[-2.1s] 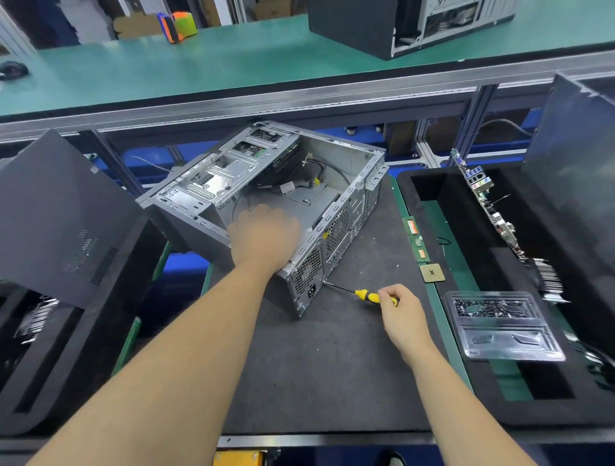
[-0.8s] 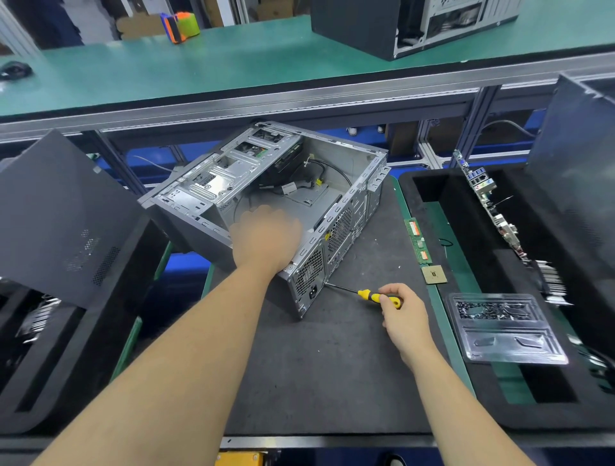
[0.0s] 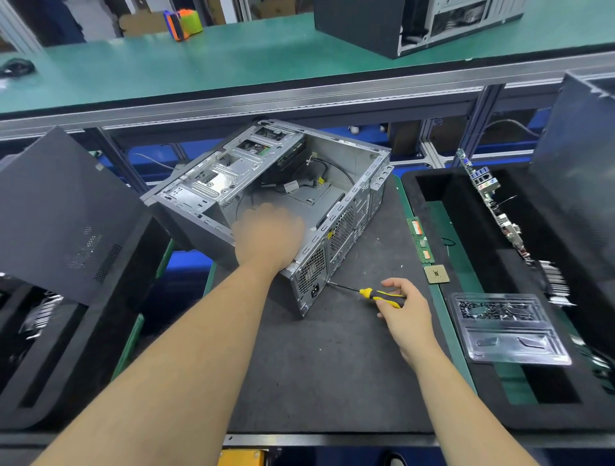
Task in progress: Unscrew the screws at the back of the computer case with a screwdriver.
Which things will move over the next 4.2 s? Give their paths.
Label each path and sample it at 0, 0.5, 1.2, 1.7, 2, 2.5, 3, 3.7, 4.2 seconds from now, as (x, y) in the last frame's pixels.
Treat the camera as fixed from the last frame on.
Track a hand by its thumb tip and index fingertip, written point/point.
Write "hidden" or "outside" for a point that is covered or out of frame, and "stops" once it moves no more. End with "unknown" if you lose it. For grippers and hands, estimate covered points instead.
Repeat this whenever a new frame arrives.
left hand: (293, 218)/(285, 221) (312, 217)/(305, 207) (330, 290)/(342, 292) (335, 288)/(339, 288) (332, 284)/(344, 282) (335, 282)/(344, 282) stops
right hand: (379, 299)/(381, 287) (379, 303)/(379, 296) (378, 302)/(380, 286) (381, 295)/(383, 281) (390, 284)/(385, 298) (391, 279)/(387, 294) (382, 285)/(385, 284) (390, 283)/(386, 296) (387, 283)/(384, 297)

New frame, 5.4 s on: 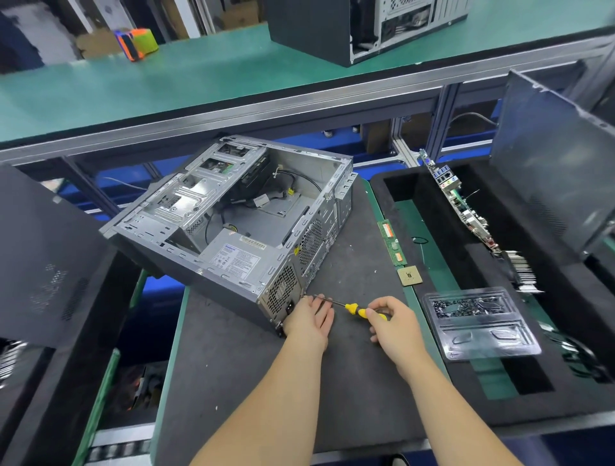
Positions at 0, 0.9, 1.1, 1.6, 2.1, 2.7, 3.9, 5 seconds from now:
yellow and black screwdriver: (353, 308) (355, 298) (357, 301) (356, 313) (358, 312) hidden (325, 230) (324, 308)
left hand: (311, 303)/(319, 298) (305, 299)/(319, 300) (314, 295)/(321, 298) (332, 286)/(334, 295) (420, 286)/(426, 274) (355, 277)/(369, 271) (264, 221)/(263, 246) (264, 232)/(268, 237)
right hand: (369, 312)/(368, 311) (377, 295)/(371, 297) (379, 297)/(373, 299) (363, 324)/(371, 324) (455, 285)/(428, 285) (364, 322)/(369, 313) (325, 232)/(321, 249) (322, 307)/(341, 325)

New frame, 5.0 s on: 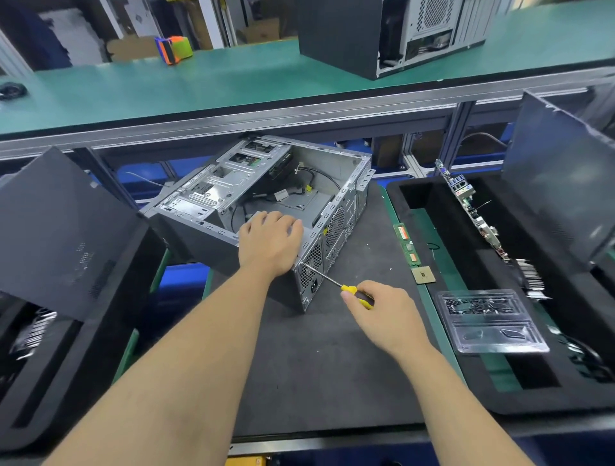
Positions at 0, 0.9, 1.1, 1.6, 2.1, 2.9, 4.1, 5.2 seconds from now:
yellow and black screwdriver: (350, 290) (349, 290) (350, 287) (347, 287) (350, 286) (353, 277) stops
right hand: (345, 291)/(362, 309) (360, 294)/(352, 293) (371, 278)/(355, 294) (381, 283)/(385, 313) (375, 276)/(365, 291) (388, 269)/(377, 279) (361, 288)/(366, 273) (370, 284)/(367, 277)

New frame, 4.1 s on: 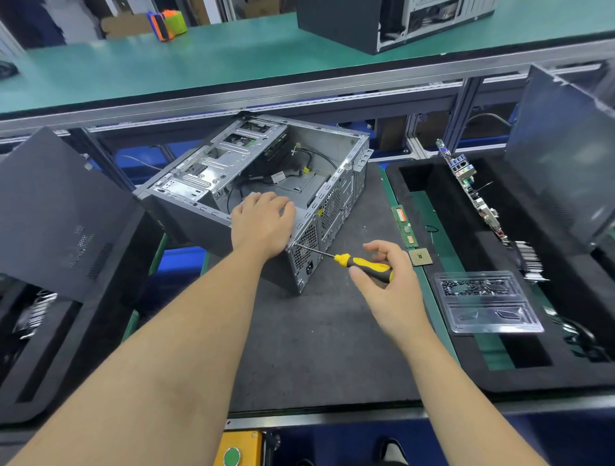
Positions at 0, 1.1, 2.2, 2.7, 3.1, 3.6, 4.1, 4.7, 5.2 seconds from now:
right hand: (354, 268)/(359, 252) (363, 264)/(360, 257) (372, 256)/(360, 270) (368, 251)/(362, 266) (361, 269)/(361, 251) (361, 262)/(360, 257) (367, 258)/(361, 264) (368, 260)/(360, 270) (371, 256)/(360, 270)

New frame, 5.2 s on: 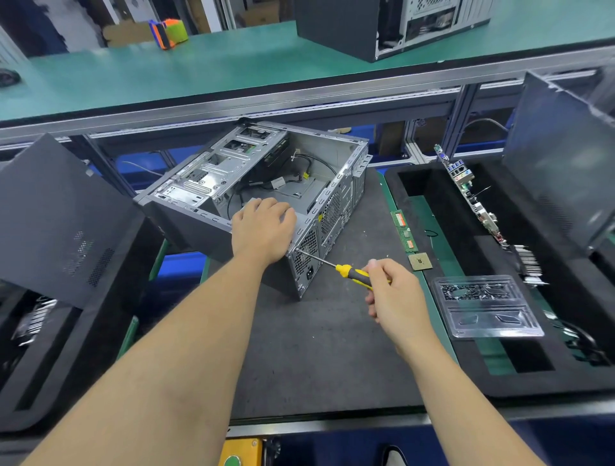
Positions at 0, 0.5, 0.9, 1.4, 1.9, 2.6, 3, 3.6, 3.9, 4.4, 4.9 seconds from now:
yellow and black screwdriver: (344, 271) (344, 270) (346, 267) (349, 271) (412, 262) (466, 264) (370, 287) (346, 307) (345, 307) (349, 295) (349, 296)
left hand: (284, 211)/(286, 224) (294, 225)/(302, 225) (296, 257)/(303, 250) (297, 248)/(305, 238) (375, 255)/(376, 259) (422, 266)/(433, 259) (292, 198)/(290, 189) (291, 209)/(289, 216) stops
right hand: (371, 262)/(361, 276) (363, 264)/(360, 270) (358, 274)/(362, 265) (363, 278)/(365, 275) (419, 266)/(411, 268) (469, 274)/(466, 271) (381, 296)/(372, 291) (353, 311)/(351, 310) (352, 311)/(350, 308) (367, 292)/(365, 296) (366, 295)/(371, 301)

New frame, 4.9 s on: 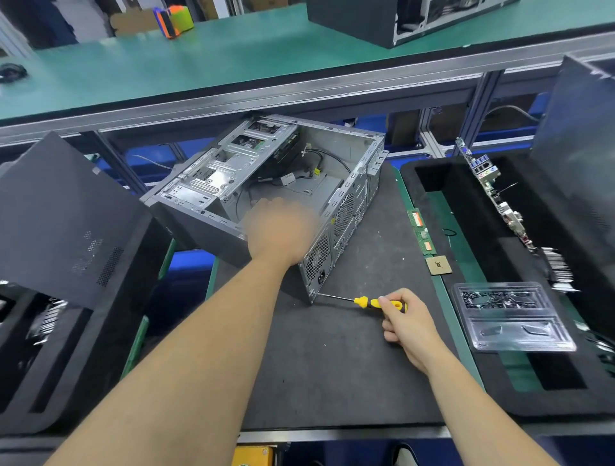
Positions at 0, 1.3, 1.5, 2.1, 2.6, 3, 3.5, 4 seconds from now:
left hand: (305, 212)/(300, 218) (304, 212)/(290, 207) (305, 213)/(290, 209) (302, 212)/(283, 211) (300, 209)/(282, 212) (299, 208)/(283, 211) (297, 205)/(280, 209) (294, 203)/(279, 203)
right hand: (380, 301)/(386, 308) (376, 302)/(373, 298) (387, 292)/(377, 309) (385, 289)/(374, 307) (381, 295)/(373, 313) (371, 312)/(370, 307) stops

